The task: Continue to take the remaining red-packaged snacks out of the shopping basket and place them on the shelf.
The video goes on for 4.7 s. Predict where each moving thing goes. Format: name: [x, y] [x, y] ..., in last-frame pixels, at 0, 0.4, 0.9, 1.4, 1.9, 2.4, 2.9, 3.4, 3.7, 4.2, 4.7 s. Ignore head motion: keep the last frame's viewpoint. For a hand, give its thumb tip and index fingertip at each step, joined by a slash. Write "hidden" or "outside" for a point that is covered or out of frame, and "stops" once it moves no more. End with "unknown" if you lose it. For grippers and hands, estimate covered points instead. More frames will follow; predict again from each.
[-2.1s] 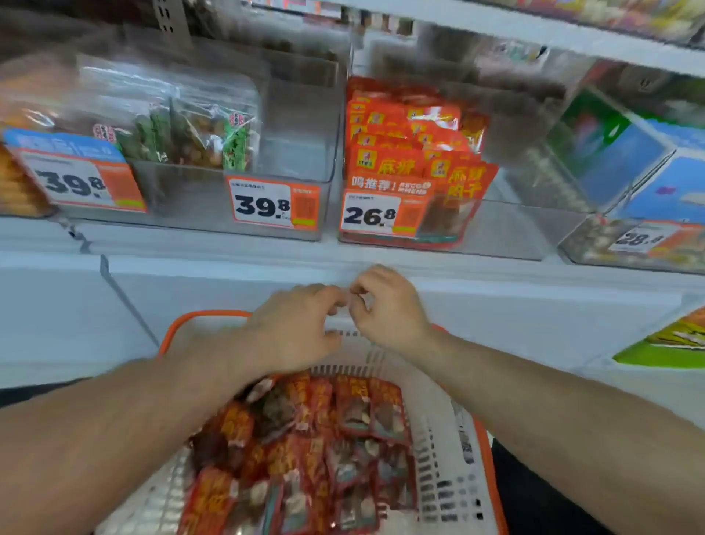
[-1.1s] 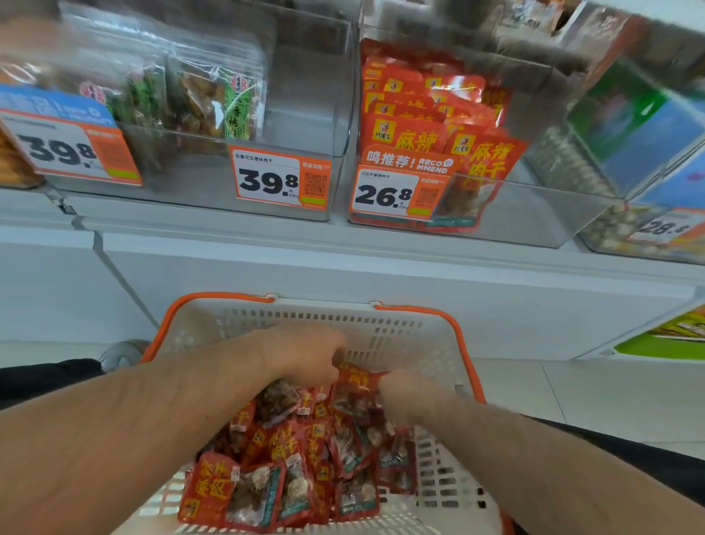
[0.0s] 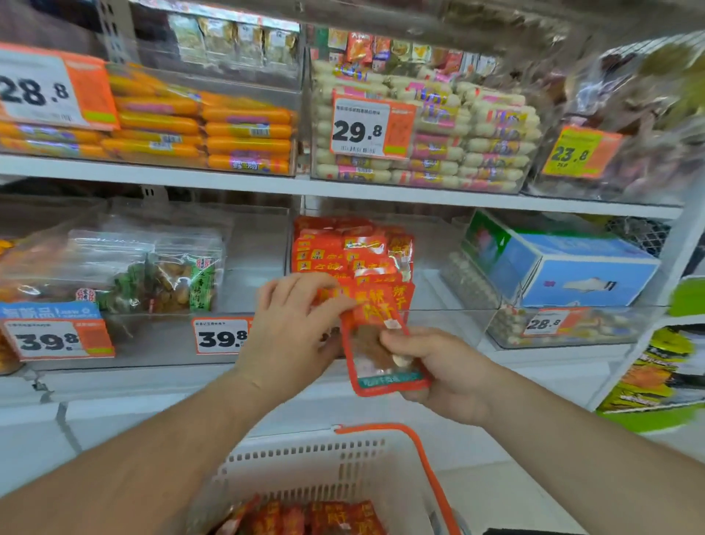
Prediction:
red snack packet: [377, 342] [448, 264] [412, 252] [404, 250] stops
red snack packet: [338, 526] [338, 526] [338, 526] [338, 526] [338, 526] [338, 526] [338, 526] [325, 518] [324, 519] [295, 473] [313, 401]
left hand: [338, 332]/[350, 300] [348, 258]/[319, 231] [335, 254]/[313, 240] [332, 254]/[309, 238] [333, 254]/[311, 239] [330, 258]/[310, 240] [288, 472]/[296, 468] [280, 500]/[273, 510] [280, 502]/[282, 504] [303, 447]/[265, 439] [299, 371]/[298, 354]
right hand: [370, 343]/[362, 345] [444, 263]/[440, 264] [408, 255]/[418, 258] [395, 257]/[409, 270] [393, 272]/[406, 278] [408, 242]/[415, 252] [300, 428]/[326, 459] [305, 534]/[345, 516] outside/[354, 506] [291, 522]/[313, 432] [324, 412]/[343, 359]

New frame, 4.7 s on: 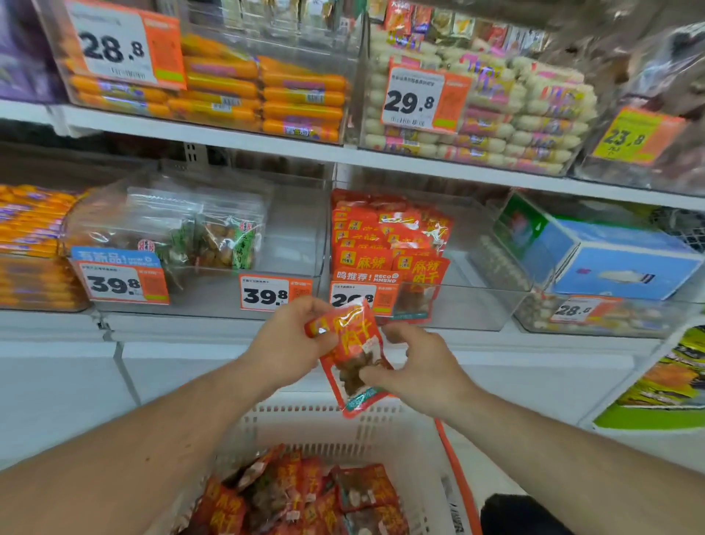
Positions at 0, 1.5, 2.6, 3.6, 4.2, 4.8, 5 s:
red snack packet: [352, 355] [439, 235] stops
red snack packet: hidden hidden hidden [345, 479] [332, 491] [334, 410] [340, 391]
left hand: [336, 331]/[337, 314] [384, 242]/[352, 210] [384, 238]/[353, 201] [301, 443]/[299, 441] [307, 446]/[304, 447] [328, 435]/[326, 399] [332, 412]/[340, 388]
right hand: [358, 369]/[376, 325] [432, 241]/[438, 243] [457, 221]/[459, 210] [340, 481]/[344, 476] [323, 518]/[335, 499] [351, 409]/[342, 405] [362, 372]/[351, 372]

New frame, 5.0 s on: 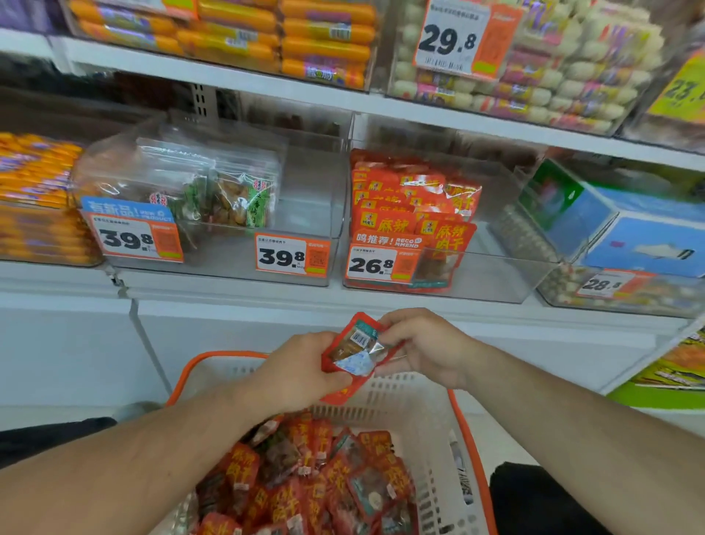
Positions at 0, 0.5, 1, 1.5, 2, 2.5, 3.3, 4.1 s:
red snack packet: [356, 355] [393, 319] [508, 208] [484, 205] [465, 200] [461, 201] stops
left hand: [348, 375]/[355, 353] [375, 291]/[397, 289] [426, 237]/[398, 164] [422, 245]/[385, 183] [421, 244]/[385, 188] [422, 244]/[386, 186] [416, 260]/[411, 210] [326, 422]/[325, 418]
right hand: [379, 338]/[368, 337] [396, 305]/[375, 304] [505, 214]/[497, 210] [474, 205]/[480, 214] [452, 219]/[459, 223] [450, 223]/[458, 226] [454, 208]/[455, 203] [334, 507]/[379, 465]

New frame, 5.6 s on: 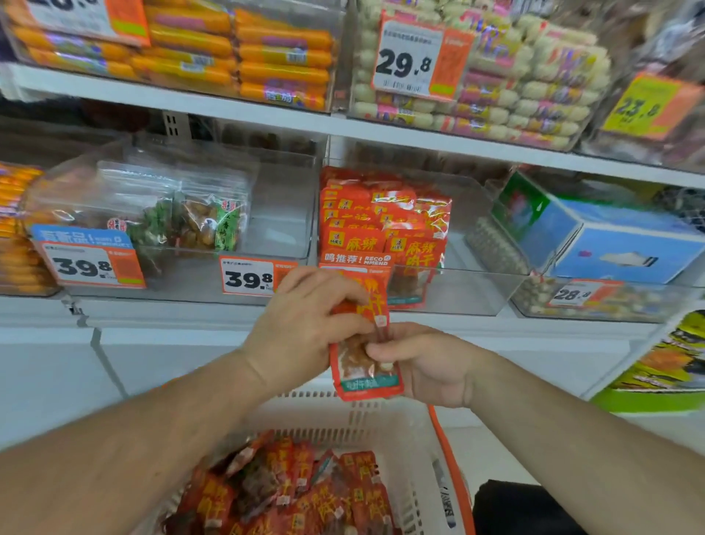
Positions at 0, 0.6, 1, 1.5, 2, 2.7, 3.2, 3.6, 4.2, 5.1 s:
red snack packet: [365, 342] [485, 205] [449, 234] [436, 227] [434, 225] [434, 229] [450, 283] stops
red snack packet: hidden hidden hidden hidden hidden hidden hidden [325, 523] [312, 511] [357, 350]
left hand: [360, 322]/[370, 317] [390, 264]/[345, 194] [387, 266]/[343, 194] [386, 266]/[342, 198] [388, 266]/[343, 198] [389, 264]/[343, 195] [378, 251]/[351, 191] [304, 414]/[310, 395] [297, 443]/[301, 424] [339, 332]/[335, 321]
right hand: [366, 355]/[343, 344] [472, 226]/[478, 212] [448, 253]/[454, 247] [427, 251]/[434, 252] [434, 252]/[440, 258] [441, 207]/[424, 267] [443, 195]/[448, 217] [315, 390]/[329, 408] outside [363, 359]/[354, 341]

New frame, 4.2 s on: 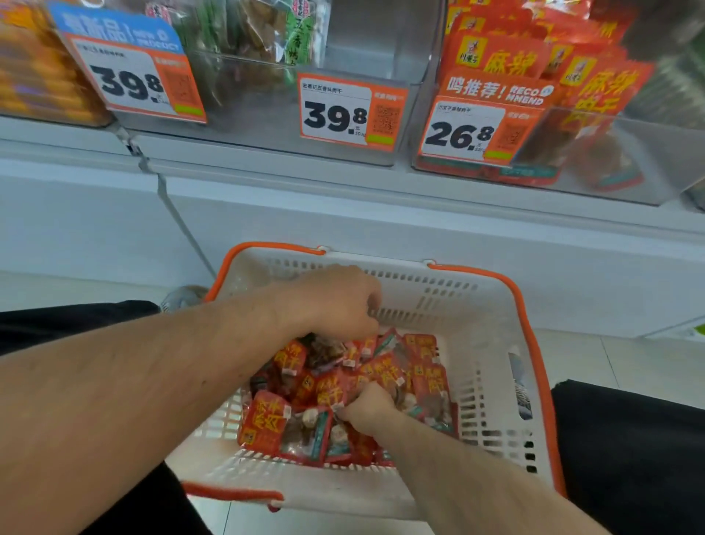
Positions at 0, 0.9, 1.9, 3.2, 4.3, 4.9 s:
red snack packet: [604, 157] [604, 157] [604, 157] [606, 71] hidden hidden
red snack packet: [380, 381] [538, 213] [671, 119] [618, 119] [637, 34] [610, 39]
left hand: [378, 323]/[380, 304] [461, 198]/[457, 181] [524, 106]/outside [525, 101]/outside [519, 105]/outside [527, 99]/outside
right hand: [334, 408]/[352, 410] [489, 239]/[484, 211] [607, 119]/[622, 129] [584, 120]/[597, 109] [591, 65]/[614, 43] [559, 80]/[592, 61]

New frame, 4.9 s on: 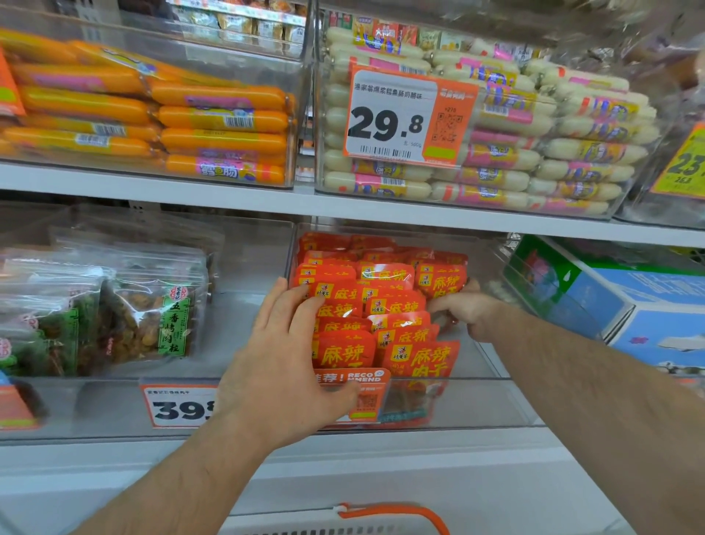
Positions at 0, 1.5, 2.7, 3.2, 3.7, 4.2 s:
left hand: [362, 385]/[323, 296] [362, 383]/[322, 302] [362, 382]/[322, 298] outside/[335, 472] outside outside
right hand: [415, 315]/[440, 291] [415, 302]/[415, 282] [425, 314]/[446, 290] [369, 459]/[367, 443] outside outside

